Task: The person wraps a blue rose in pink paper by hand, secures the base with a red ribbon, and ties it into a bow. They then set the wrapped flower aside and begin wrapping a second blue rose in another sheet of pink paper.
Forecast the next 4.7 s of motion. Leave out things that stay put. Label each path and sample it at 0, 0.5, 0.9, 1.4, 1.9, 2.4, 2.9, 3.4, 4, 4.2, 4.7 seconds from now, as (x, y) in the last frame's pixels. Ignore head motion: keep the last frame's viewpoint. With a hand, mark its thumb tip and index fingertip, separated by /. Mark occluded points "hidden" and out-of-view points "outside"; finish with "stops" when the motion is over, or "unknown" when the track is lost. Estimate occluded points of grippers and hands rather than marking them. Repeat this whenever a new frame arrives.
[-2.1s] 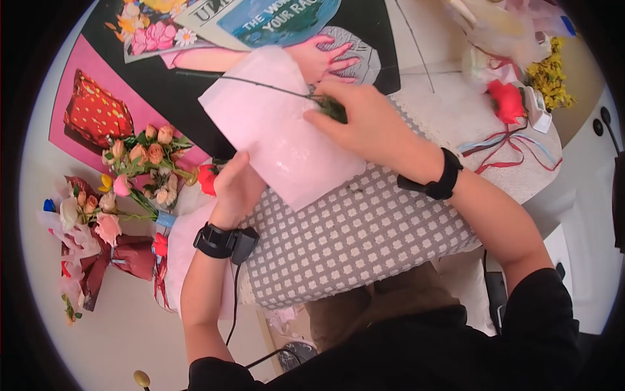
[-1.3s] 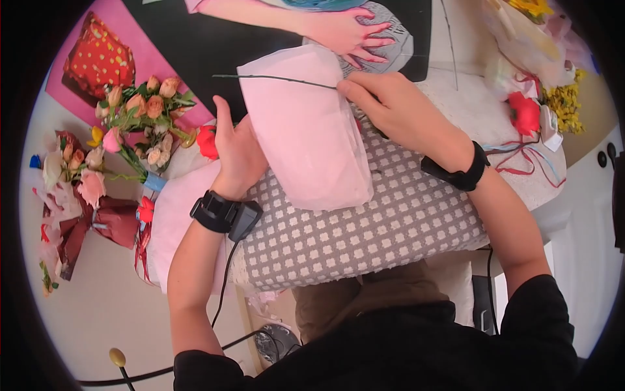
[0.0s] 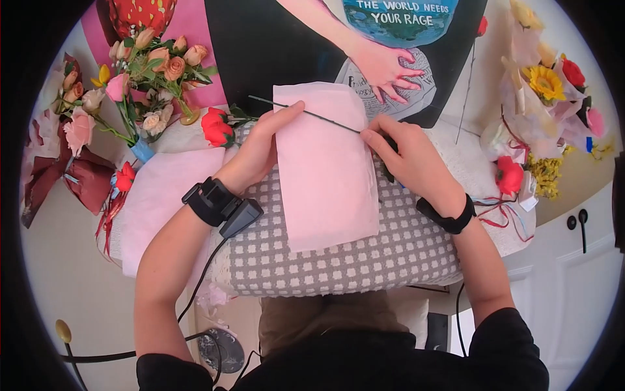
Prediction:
pink wrapping paper sheet: (326, 166) (326, 158) (321, 174) (322, 209) (335, 215) (344, 173) (354, 167) (354, 168) (343, 165) (347, 162) (356, 138)
blue rose with long stem: (357, 132) (364, 124) (355, 142) (349, 148) (347, 136) (330, 95) (338, 106) (341, 120) (327, 107) (329, 101) (287, 72)
left hand: (298, 103)/(317, 111) (252, 81)/(311, 94) (248, 77)/(314, 106) (307, 115)/(335, 145) (320, 154)/(337, 143) (312, 126)/(326, 111) (318, 133)/(330, 120) (316, 133)/(330, 127) (305, 119)/(319, 114) (306, 118)/(321, 107) (271, 93)/(279, 106)
right hand: (366, 135)/(374, 140) (370, 128)/(371, 127) (363, 145)/(367, 144) (360, 155)/(357, 141) (372, 132)/(373, 103) (378, 121)/(381, 123) (381, 127)/(389, 133) (379, 129)/(387, 134) (373, 131)/(377, 127) (376, 130)/(382, 128) (399, 107)/(394, 119)

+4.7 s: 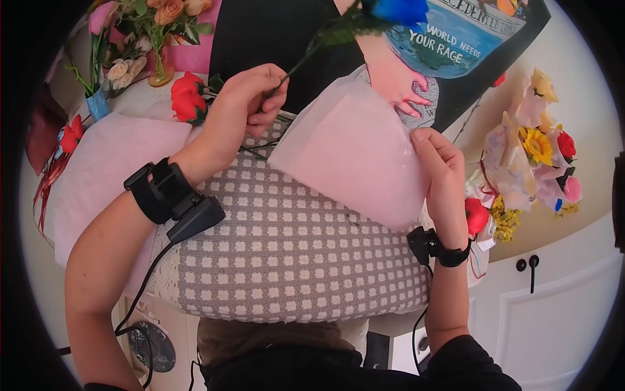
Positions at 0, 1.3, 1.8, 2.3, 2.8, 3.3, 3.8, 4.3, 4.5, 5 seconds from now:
pink wrapping paper sheet: (356, 154) (362, 157) (366, 173) (344, 177) (359, 181) (361, 184) (325, 197) (333, 188) (352, 179) (347, 201)
blue rose with long stem: (309, 55) (283, 47) (287, 49) (290, 53) (281, 48) (278, 54) (285, 55) (309, 64) (314, 63) (341, 79)
left hand: (280, 72)/(282, 92) (304, 103)/(267, 98) (305, 103)/(292, 103) (312, 93)/(305, 109) (299, 110)/(305, 99) (297, 105)/(277, 106) (304, 126)/(281, 107) (309, 104)/(287, 119) (295, 77)/(288, 115) (312, 98)/(314, 117)
right hand: (415, 135)/(403, 146) (418, 136)/(402, 129) (399, 159)/(389, 154) (378, 168)/(375, 173) (446, 141)/(413, 119) (444, 140)/(411, 133) (362, 160)/(357, 149) (374, 153)/(367, 154) (389, 140)/(382, 142) (374, 152)/(368, 157)

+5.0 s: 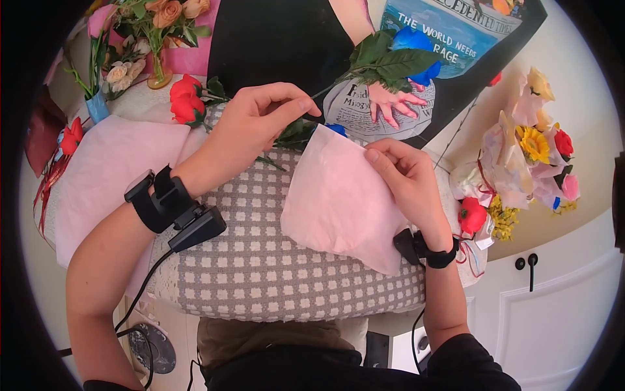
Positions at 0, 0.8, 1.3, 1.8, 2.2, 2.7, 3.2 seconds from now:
pink wrapping paper sheet: (344, 200) (341, 143) (330, 161) (326, 178) (337, 168) (344, 161) (334, 135)
blue rose with long stem: (337, 81) (356, 70) (318, 80) (334, 102) (344, 101) (341, 86) (338, 74)
left hand: (309, 100)/(310, 118) (294, 106)/(307, 132) (315, 127)/(324, 119) (327, 142)/(329, 140) (331, 147)/(316, 149) (327, 136)/(329, 131) (320, 108)/(328, 121)
right hand: (370, 153)/(365, 158) (412, 173)/(411, 160) (393, 192)/(368, 170) (365, 157)/(365, 190) (365, 163)/(342, 210) (353, 231)/(330, 239) (379, 152)/(354, 137)

